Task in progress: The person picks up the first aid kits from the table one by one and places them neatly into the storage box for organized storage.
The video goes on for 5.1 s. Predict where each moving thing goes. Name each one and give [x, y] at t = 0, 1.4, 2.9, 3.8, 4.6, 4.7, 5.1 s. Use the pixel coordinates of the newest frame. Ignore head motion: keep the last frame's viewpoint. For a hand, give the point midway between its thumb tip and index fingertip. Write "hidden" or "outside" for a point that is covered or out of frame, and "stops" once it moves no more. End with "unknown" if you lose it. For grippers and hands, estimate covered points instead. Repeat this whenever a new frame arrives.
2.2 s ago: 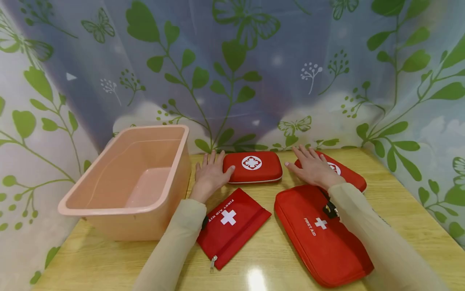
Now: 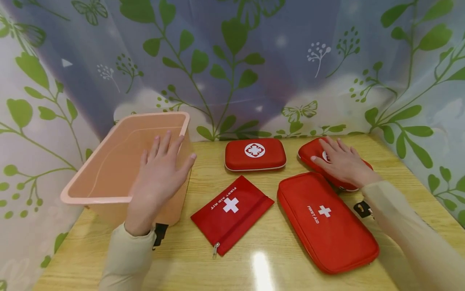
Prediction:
left hand: [192, 146] [96, 164] [86, 173] stops
right hand: [311, 149] [326, 156] [330, 153] [335, 157] [344, 154] stops

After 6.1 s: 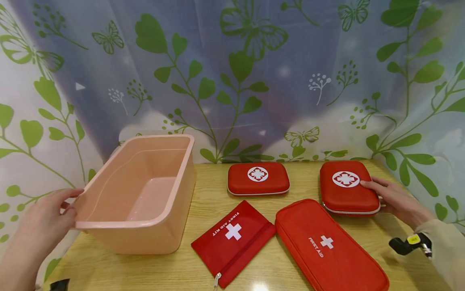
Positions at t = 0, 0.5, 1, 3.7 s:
red hard-shell first aid case with round white emblem: [349, 187] [348, 182] [344, 177] [335, 150]
right hand: [356, 179] [354, 176] [351, 171] [347, 146]

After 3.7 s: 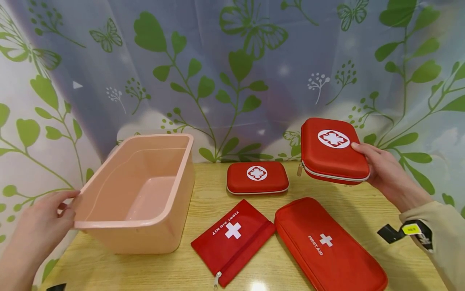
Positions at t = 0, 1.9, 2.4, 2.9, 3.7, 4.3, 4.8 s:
red hard-shell first aid case with round white emblem: [334, 149] hidden [315, 140] [309, 139] [303, 138] [293, 137] [287, 137]

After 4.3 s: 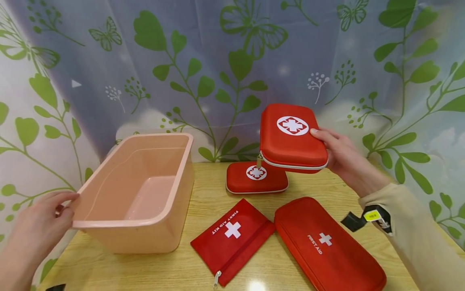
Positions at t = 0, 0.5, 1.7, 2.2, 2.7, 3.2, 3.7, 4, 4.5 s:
red hard-shell first aid case with round white emblem: [293, 137] [287, 136] [274, 140] [269, 139] [263, 140] [260, 140] [256, 141] [252, 142] [246, 142]
right hand: [309, 130] [301, 130] [289, 133] [284, 132] [279, 132] [279, 131] [274, 132] [272, 133] [265, 134]

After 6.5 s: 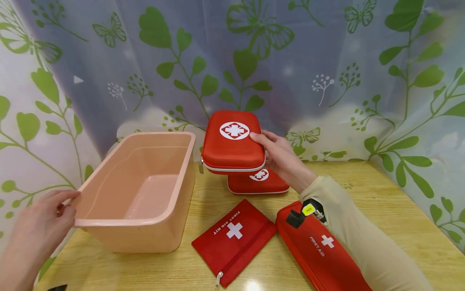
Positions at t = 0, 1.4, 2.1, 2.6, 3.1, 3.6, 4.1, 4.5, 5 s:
red hard-shell first aid case with round white emblem: [233, 141] [222, 137] [212, 136] [205, 137] [197, 140] [188, 139] [179, 140] [165, 143] [149, 149]
right hand: [254, 132] [243, 129] [234, 128] [227, 128] [219, 130] [212, 129] [202, 128] [188, 128] [171, 132]

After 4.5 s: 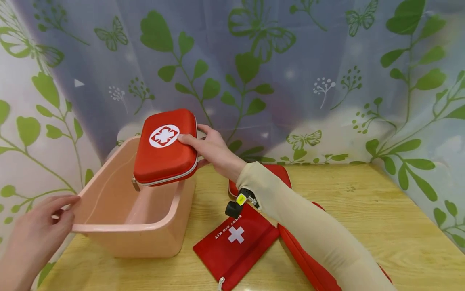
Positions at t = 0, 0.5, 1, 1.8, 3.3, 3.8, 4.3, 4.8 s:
red hard-shell first aid case with round white emblem: [166, 146] [150, 153] [145, 160] [141, 177] [155, 205] stops
right hand: [190, 131] [172, 135] [162, 142] [149, 156] [171, 179] [186, 177] [205, 176] unknown

